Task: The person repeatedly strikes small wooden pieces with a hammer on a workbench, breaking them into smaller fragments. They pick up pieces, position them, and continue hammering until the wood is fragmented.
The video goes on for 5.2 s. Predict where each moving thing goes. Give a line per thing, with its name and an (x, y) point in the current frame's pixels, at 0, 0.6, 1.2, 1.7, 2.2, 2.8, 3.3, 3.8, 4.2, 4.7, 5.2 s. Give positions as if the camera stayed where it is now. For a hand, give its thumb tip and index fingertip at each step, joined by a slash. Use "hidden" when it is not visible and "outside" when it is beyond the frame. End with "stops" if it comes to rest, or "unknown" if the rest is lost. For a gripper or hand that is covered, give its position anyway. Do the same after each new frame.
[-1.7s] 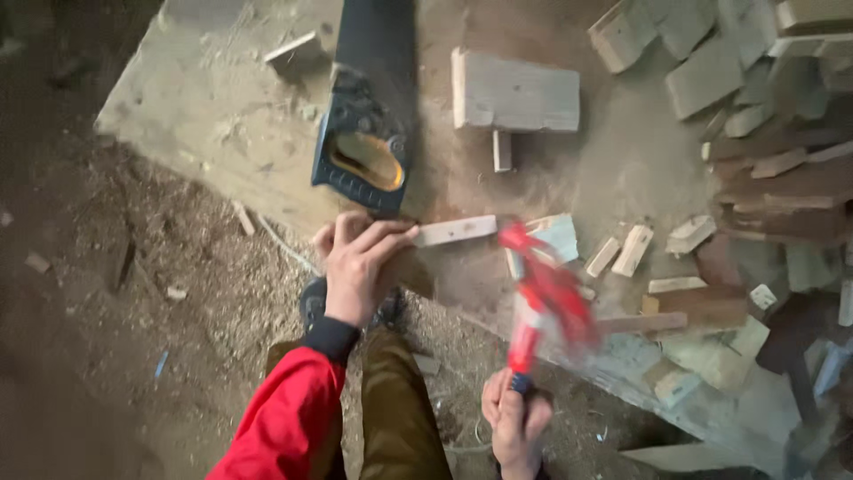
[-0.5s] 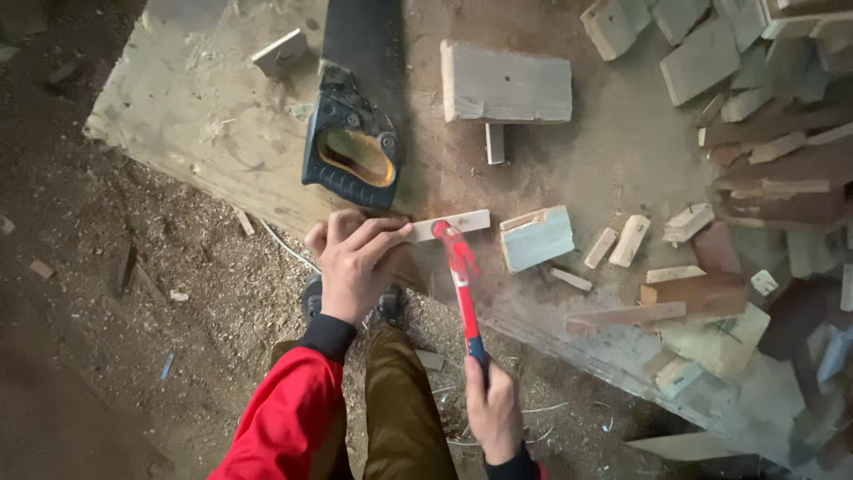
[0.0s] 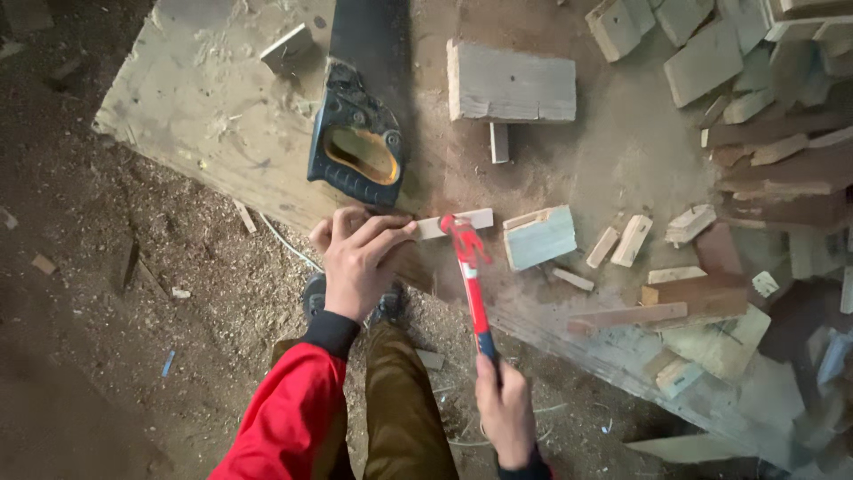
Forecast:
red claw hammer: (472, 283) (500, 303) (489, 276) (474, 273) (481, 281) (471, 273) (478, 283) (532, 279) (532, 283) (481, 236) (496, 243)
narrow wooden strip with nails: (429, 228) (430, 224) (432, 221) (425, 220) (431, 222) (427, 211) (427, 221) (424, 225) (415, 222) (411, 212) (411, 212)
left hand: (404, 245)/(412, 224) (403, 247)/(413, 226) (405, 237)/(407, 225) (401, 240)/(406, 222) (404, 241)/(411, 222) (400, 242)/(408, 225) (391, 244)/(409, 203) (446, 242)/(453, 204) (448, 229)/(458, 203) (346, 370)/(354, 340) (313, 390)/(315, 371)
right hand: (484, 363)/(479, 381) (493, 378)/(488, 392) (490, 355)/(481, 368) (481, 350)/(476, 370) (482, 354)/(477, 374) (484, 355)/(481, 379) (488, 355)/(485, 381) (532, 353)/(523, 378) (531, 356)/(520, 378) (490, 315)/(513, 289) (513, 286)/(531, 271)

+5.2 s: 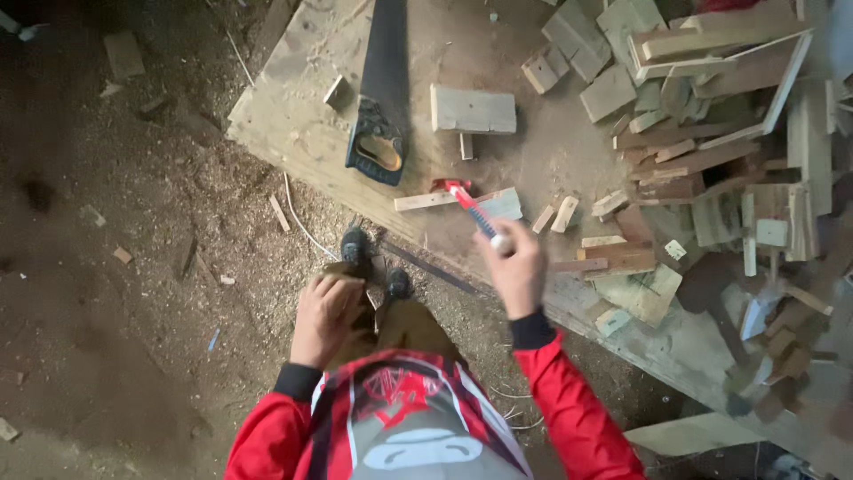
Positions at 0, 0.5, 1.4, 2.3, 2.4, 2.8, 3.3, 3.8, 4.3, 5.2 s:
red claw hammer: (471, 207) (444, 195) (437, 189) (670, 186) (671, 150) (615, 183) (574, 243) (555, 248) (520, 286) (475, 266)
narrow wooden strip with nails: (425, 200) (425, 200) (425, 200) (602, 255) (574, 234) (481, 172) (476, 186) (421, 216) (409, 203) (415, 198)
left hand: (358, 300)/(360, 287) (327, 263)/(330, 255) (345, 250)/(347, 241) (356, 276)/(349, 266) (353, 273)/(350, 260) (428, 244)/(425, 230) (453, 205)/(454, 196) (412, 232)/(401, 231) (388, 218)/(386, 205) (387, 212)/(395, 189)
right hand: (482, 233)/(494, 224) (430, 204)/(444, 190) (428, 204)/(438, 199) (725, 144)/(723, 149) (765, 148)/(760, 160) (702, 176)/(697, 193) (662, 241)/(642, 253) (630, 259)/(629, 272) (543, 316)/(545, 308) (453, 295)/(453, 307)

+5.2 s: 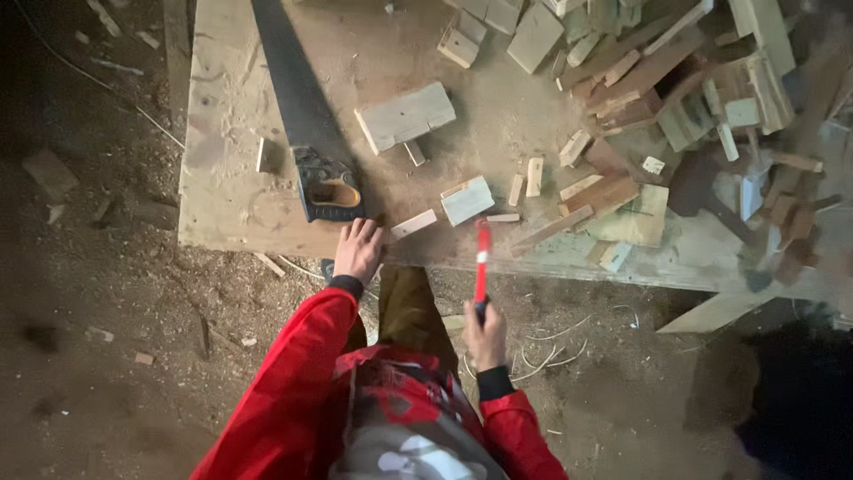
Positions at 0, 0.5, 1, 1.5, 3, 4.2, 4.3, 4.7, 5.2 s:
red claw hammer: (481, 267) (432, 275) (427, 268) (450, 266) (451, 272) (467, 271) (448, 264) (465, 280) (481, 260)
narrow wooden strip with nails: (407, 228) (403, 236) (399, 233) (399, 233) (398, 238) (415, 241) (416, 234) (409, 244) (406, 247)
left hand: (385, 248)/(384, 224) (386, 255)/(380, 232) (388, 251)/(386, 261) (391, 249)/(388, 263) (380, 238)/(391, 251) (413, 260)/(406, 275) (414, 258)/(408, 274) (404, 251)/(411, 260) (414, 262)/(415, 271)
right hand: (470, 302)/(473, 310) (430, 304)/(435, 321) (429, 298)/(431, 306) (442, 292)/(437, 304) (441, 285)/(438, 305) (455, 293)/(451, 301) (449, 293)/(450, 299) (455, 295)/(450, 297) (476, 287)/(474, 291)

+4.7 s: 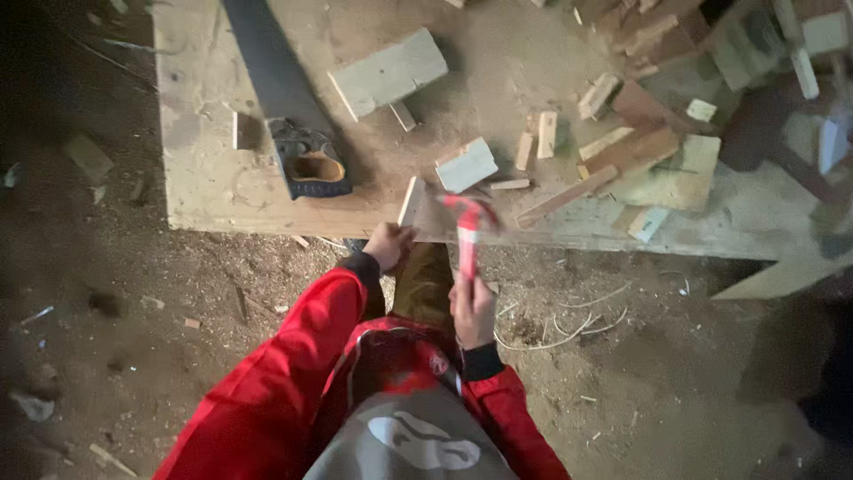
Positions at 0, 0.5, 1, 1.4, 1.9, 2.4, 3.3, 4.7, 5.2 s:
red claw hammer: (468, 245) (483, 223) (458, 232) (462, 210) (466, 213) (469, 210) (456, 177) (223, 177) (220, 183)
narrow wooden strip with nails: (409, 205) (407, 209) (411, 209) (411, 201) (412, 206) (414, 208) (373, 215) (281, 186) (297, 198)
left hand: (406, 212)/(414, 222) (418, 224)/(421, 233) (424, 229)/(421, 240) (426, 232)/(422, 243) (422, 239)/(418, 247) (427, 232)/(421, 240) (400, 234)/(401, 241) (296, 200)/(303, 207) (310, 206)/(312, 210)
right hand: (456, 263)/(453, 265) (478, 256)/(476, 259) (472, 251)/(474, 254) (479, 240)/(474, 245) (486, 241)/(487, 244) (490, 225)/(491, 227) (470, 206)/(466, 198) (223, 195)/(231, 190) (217, 194)/(217, 186)

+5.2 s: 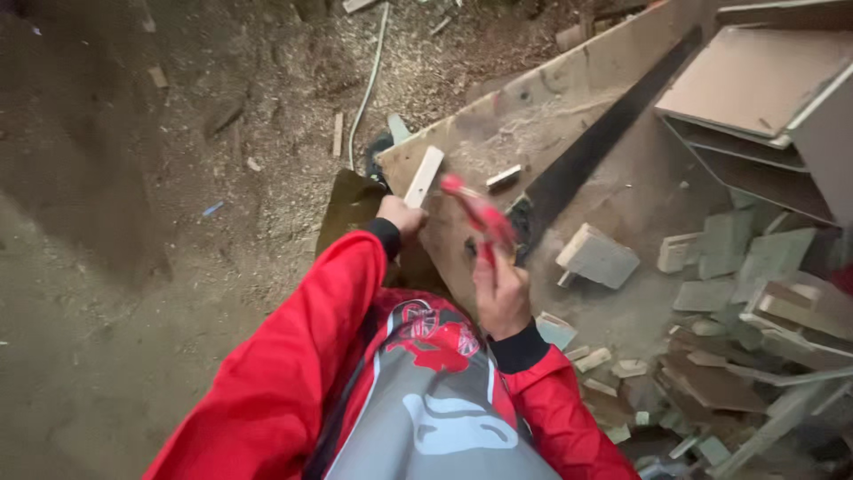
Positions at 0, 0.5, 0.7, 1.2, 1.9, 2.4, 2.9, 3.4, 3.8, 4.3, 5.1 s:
red claw hammer: (482, 227) (465, 220) (457, 215) (490, 219) (425, 220) (424, 223) (424, 221) (423, 218) (426, 214) (445, 217) (423, 219)
narrow wooden strip with nails: (421, 181) (419, 182) (423, 166) (417, 177) (399, 170) (397, 180) (396, 172) stops
left hand: (424, 202)/(416, 198) (428, 201)/(420, 196) (427, 198)/(420, 205) (415, 200)/(394, 192) (385, 185)/(376, 204) (387, 187)/(374, 206) (381, 184)/(372, 197) stops
right hand: (474, 232)/(473, 218) (473, 239)/(474, 232) (463, 242)/(466, 240) (490, 245)/(491, 253) (429, 247)/(436, 246) (433, 247)/(439, 244) (428, 246)/(433, 245) (435, 242)/(441, 224) (439, 243)/(444, 241) (443, 247)/(449, 229) (433, 249)/(439, 242)

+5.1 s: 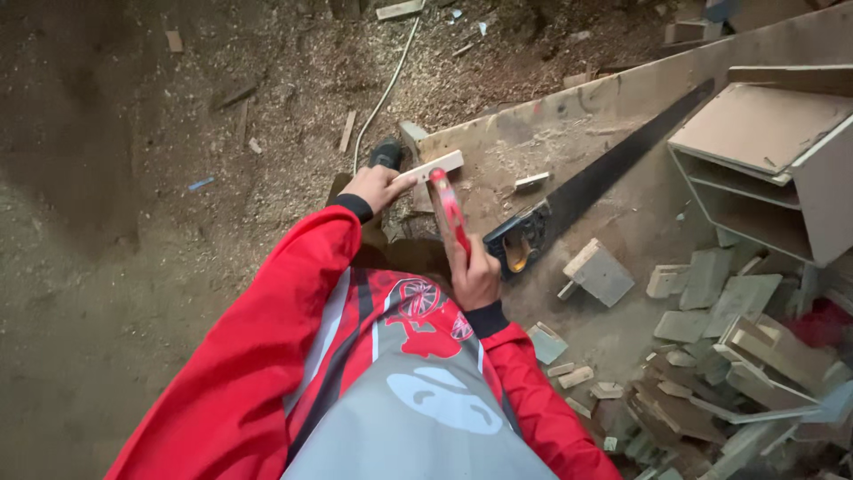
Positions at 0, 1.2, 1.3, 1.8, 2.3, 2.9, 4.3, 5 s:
red claw hammer: (452, 213) (521, 261) (551, 296) (576, 406) outside outside (541, 359) (539, 327)
narrow wooden strip with nails: (428, 171) (487, 203) (521, 220) (570, 348) (556, 473) outside (508, 349) (503, 325)
wide wooden block with attached stub: (598, 273) (598, 273) (598, 273) (598, 273) (598, 273) (598, 273) (520, 306) (515, 291)
left hand: (413, 177)/(400, 190) (455, 207)/(460, 185) (482, 221)/(501, 199) (553, 349)/(536, 343) (528, 441)/(523, 425) (517, 312)/(512, 307) (473, 320)/(474, 306) (466, 311)/(472, 291)
right hand: (458, 242)/(463, 237) (513, 287)/(516, 285) (531, 314)/(532, 313) (556, 403)/(566, 393) outside outside (523, 352)/(523, 355) (519, 328)/(519, 332)

